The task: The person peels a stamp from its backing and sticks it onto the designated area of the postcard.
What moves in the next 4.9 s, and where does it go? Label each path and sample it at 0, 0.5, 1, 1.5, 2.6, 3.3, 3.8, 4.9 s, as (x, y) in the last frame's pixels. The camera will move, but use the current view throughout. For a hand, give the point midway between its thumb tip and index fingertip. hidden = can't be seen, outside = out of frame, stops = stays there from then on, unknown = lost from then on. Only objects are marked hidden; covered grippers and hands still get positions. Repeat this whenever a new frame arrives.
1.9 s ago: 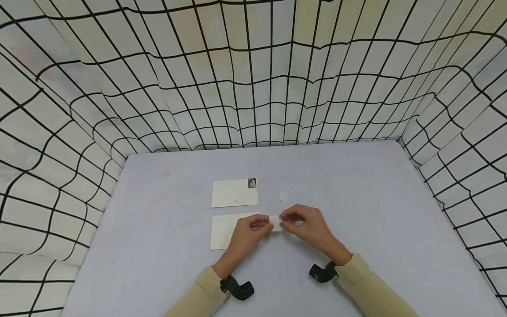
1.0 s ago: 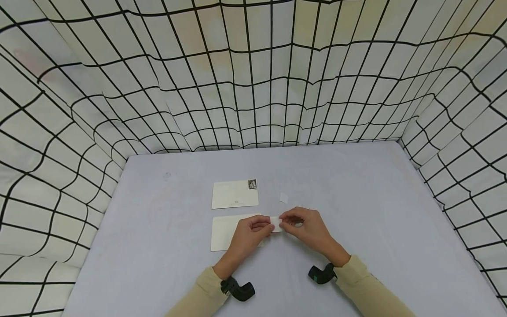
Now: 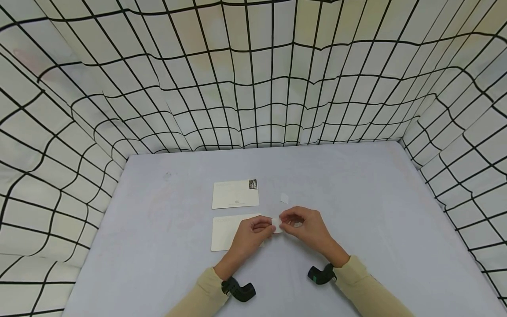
small white stamp backing paper: (276, 225) (277, 225) (276, 226) (277, 226) (278, 227) (285, 224) (290, 223) (286, 221)
right hand: (270, 222) (269, 223) (269, 223) (270, 224) (273, 225) (278, 220) (284, 218) (280, 218)

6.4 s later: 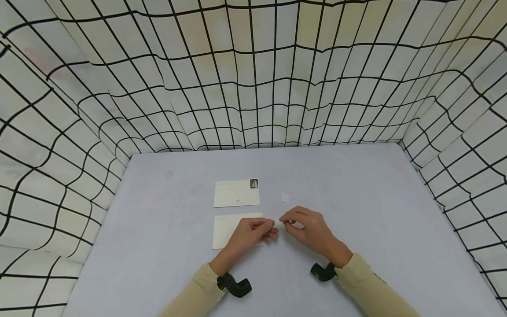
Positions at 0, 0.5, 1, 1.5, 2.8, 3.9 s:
colorful postage stamp: (278, 224) (272, 221) (263, 220) (257, 219) (257, 220) hidden
left hand: (264, 224) (248, 221) (229, 224) (217, 230) (217, 230) unknown
right hand: (273, 221) (265, 217) (255, 216) (249, 214) (249, 215) unknown

